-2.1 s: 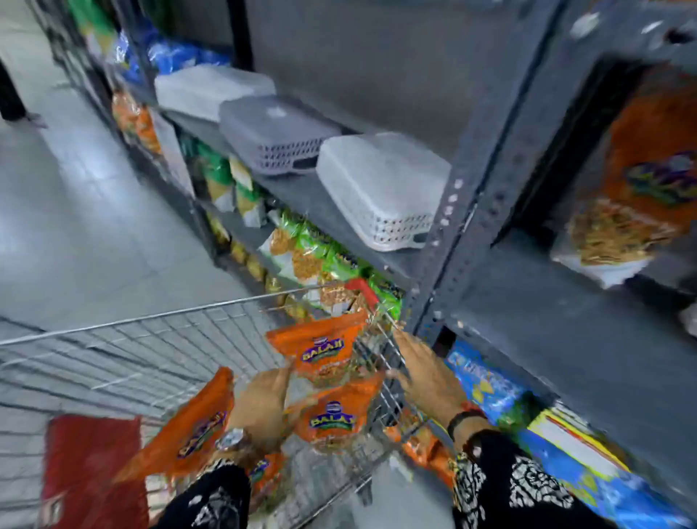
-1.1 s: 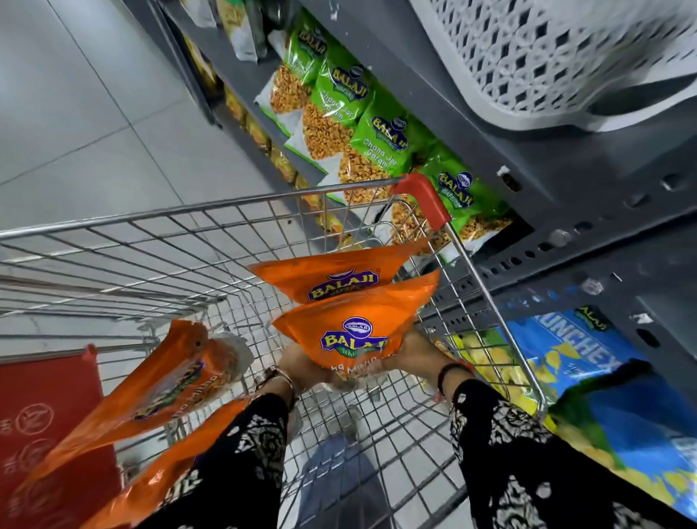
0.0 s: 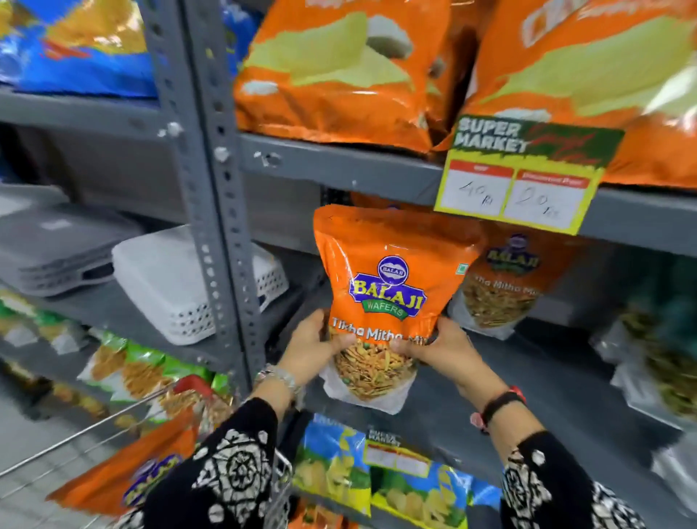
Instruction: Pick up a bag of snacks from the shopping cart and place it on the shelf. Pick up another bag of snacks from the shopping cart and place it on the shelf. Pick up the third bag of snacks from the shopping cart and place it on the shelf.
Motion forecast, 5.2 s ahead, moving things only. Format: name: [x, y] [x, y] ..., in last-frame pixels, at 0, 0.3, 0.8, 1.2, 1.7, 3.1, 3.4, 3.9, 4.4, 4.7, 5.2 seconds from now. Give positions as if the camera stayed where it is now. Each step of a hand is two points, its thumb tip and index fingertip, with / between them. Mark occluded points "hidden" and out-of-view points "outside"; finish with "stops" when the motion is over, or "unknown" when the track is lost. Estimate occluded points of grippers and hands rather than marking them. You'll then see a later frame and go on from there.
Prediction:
orange Balaji snack bag: [383, 305] [397, 263] [391, 260] [394, 264] stops
orange Balaji snack bag: [142, 471] [142, 471] [142, 471] [142, 471] [152, 475] [410, 313] [520, 304] [536, 307] [548, 305] stops
left hand: [357, 339]/[349, 317] [376, 291]/[372, 280] [371, 295]/[357, 276] [261, 422]/[255, 407] [150, 524]/[109, 512] [374, 358]/[365, 336] [498, 330]/[483, 318] [501, 342]/[484, 308] [247, 491]/[216, 447] outside outside
right hand: [388, 344]/[400, 318] [402, 295]/[418, 275] [396, 297]/[417, 280] [315, 395]/[316, 377] [176, 494]/[192, 436] [415, 371]/[431, 331] [528, 348]/[543, 324] [540, 345]/[568, 331] [304, 451]/[302, 425] outside outside

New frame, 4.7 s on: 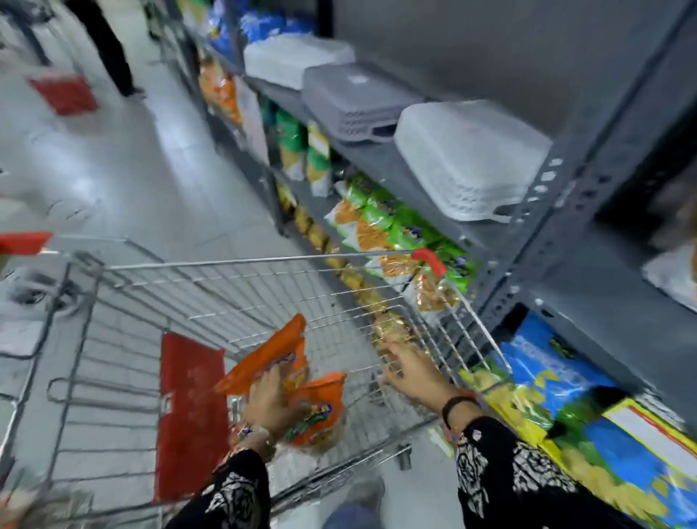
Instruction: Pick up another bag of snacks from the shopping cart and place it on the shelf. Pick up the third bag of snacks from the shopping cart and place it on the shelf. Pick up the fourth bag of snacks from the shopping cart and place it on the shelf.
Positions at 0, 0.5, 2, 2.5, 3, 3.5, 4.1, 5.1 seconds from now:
orange Balaji snack bag: [311, 414] [301, 412] outside outside outside stops
orange Balaji snack bag: [270, 360] [270, 360] [270, 360] [270, 360] [270, 360] [270, 360] [277, 372] [609, 313]
left hand: [317, 407]/[286, 367] [276, 419]/[267, 395] outside outside outside [331, 402]/[317, 376] [279, 406]/[260, 394] [576, 363]/[570, 323]
right hand: [380, 374]/[375, 346] [328, 431]/[326, 401] outside outside outside [399, 362]/[402, 333] [298, 377]/[300, 354] [614, 394]/[651, 367]

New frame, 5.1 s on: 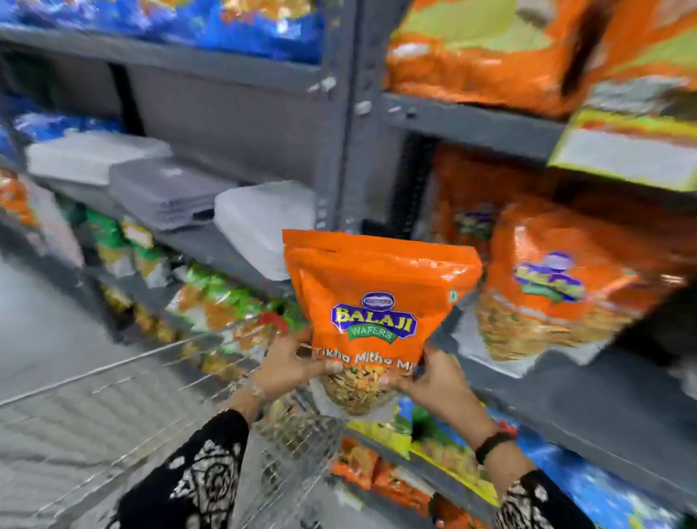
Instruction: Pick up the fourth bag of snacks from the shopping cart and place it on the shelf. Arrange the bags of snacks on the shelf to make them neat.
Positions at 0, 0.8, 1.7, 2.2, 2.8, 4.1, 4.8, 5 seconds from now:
orange Balaji snack bag: [468, 213] [468, 213] [468, 213] [468, 213] [456, 221] [490, 234] stops
orange Balaji snack bag: [550, 286] [550, 286] [550, 286] [550, 286] [550, 286] [539, 283] [434, 244] [434, 243]
orange Balaji snack bag: [372, 323] outside outside stops
left hand: [358, 367]/[349, 339] [660, 379]/[655, 358] [507, 323]/[514, 316] [433, 259]/[415, 245] [425, 252]/[419, 239] [497, 331]/[481, 295] [406, 300]/[396, 265] [406, 299]/[394, 261]
right hand: [385, 380]/[401, 351] outside [583, 374]/[569, 358] [455, 252]/[473, 252] [446, 268]/[479, 263] [503, 347]/[534, 322] [423, 313]/[448, 288] [423, 312]/[449, 290]

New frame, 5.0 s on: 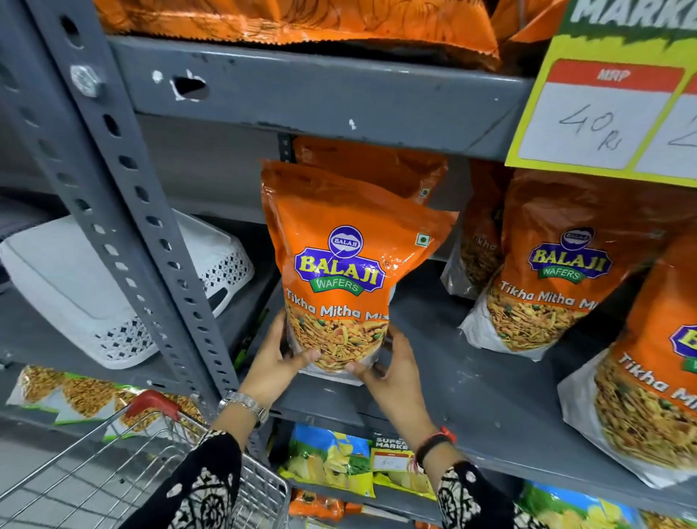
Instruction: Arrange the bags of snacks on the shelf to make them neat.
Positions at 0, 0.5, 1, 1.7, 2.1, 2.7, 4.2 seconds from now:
orange Balaji snack bag: [564, 267] [564, 267] [555, 274] [513, 266] [521, 264] stops
orange Balaji snack bag: [653, 371] [653, 371] [653, 371] [653, 371] [653, 371] [646, 353] [587, 328]
left hand: [321, 350]/[296, 298] [460, 381]/[432, 340] [541, 326]/[489, 282] [483, 315]/[455, 281] [486, 326]/[447, 282] [637, 407]/[598, 339] [361, 384]/[287, 341]
right hand: [348, 363]/[375, 320] [538, 353]/[549, 330] [582, 316]/[601, 313] [511, 316]/[535, 301] [589, 392]/[595, 366] [683, 437]/outside [451, 352]/[465, 322]

